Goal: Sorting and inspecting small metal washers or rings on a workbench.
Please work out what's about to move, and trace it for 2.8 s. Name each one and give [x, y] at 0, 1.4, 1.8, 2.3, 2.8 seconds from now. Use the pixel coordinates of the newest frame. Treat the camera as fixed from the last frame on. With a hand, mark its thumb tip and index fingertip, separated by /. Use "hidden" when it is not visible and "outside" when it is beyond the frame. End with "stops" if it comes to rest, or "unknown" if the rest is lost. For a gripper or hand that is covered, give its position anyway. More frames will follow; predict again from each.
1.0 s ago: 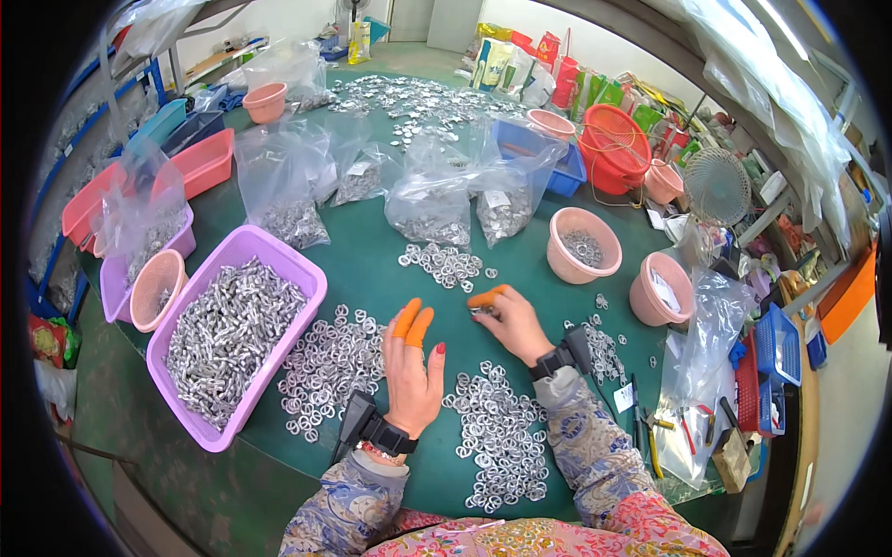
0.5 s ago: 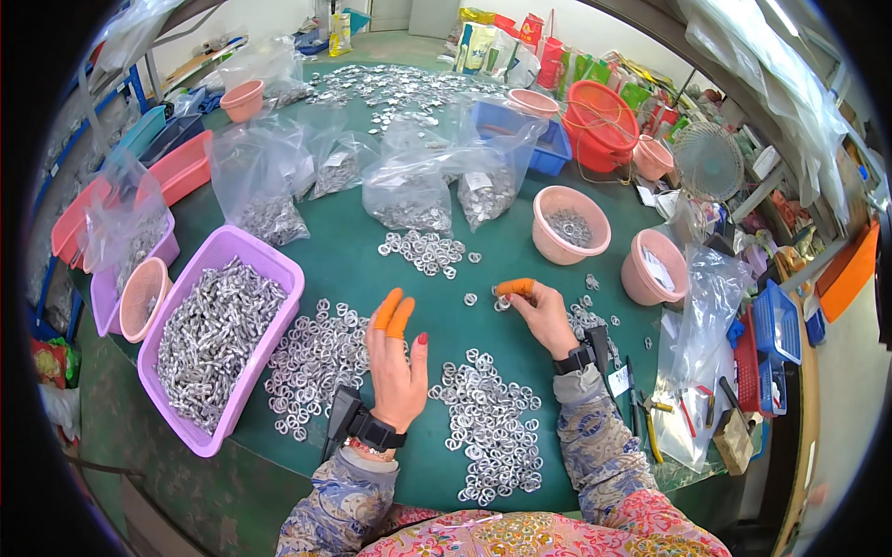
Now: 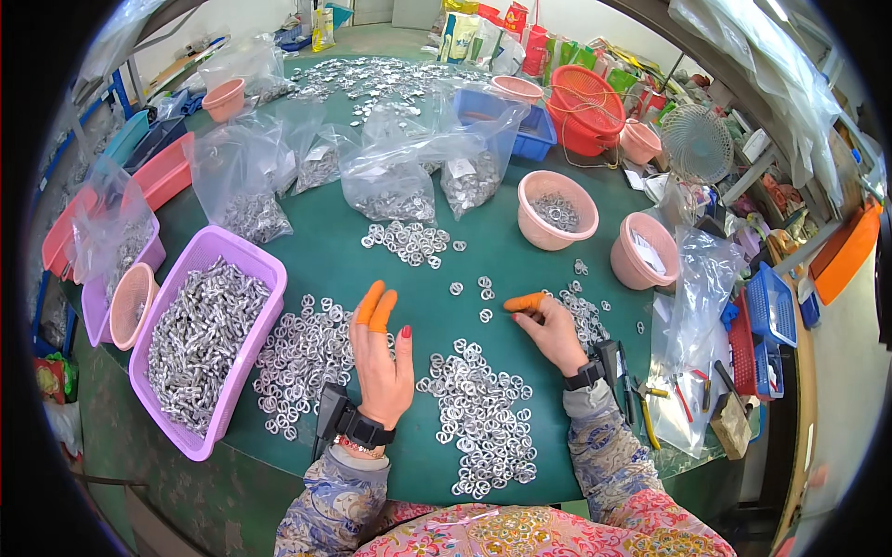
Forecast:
right hand: [513, 318]/[510, 305] [488, 308]/[497, 294] [484, 318]/[487, 301] [485, 280]/[489, 273] [494, 281]/[491, 284]

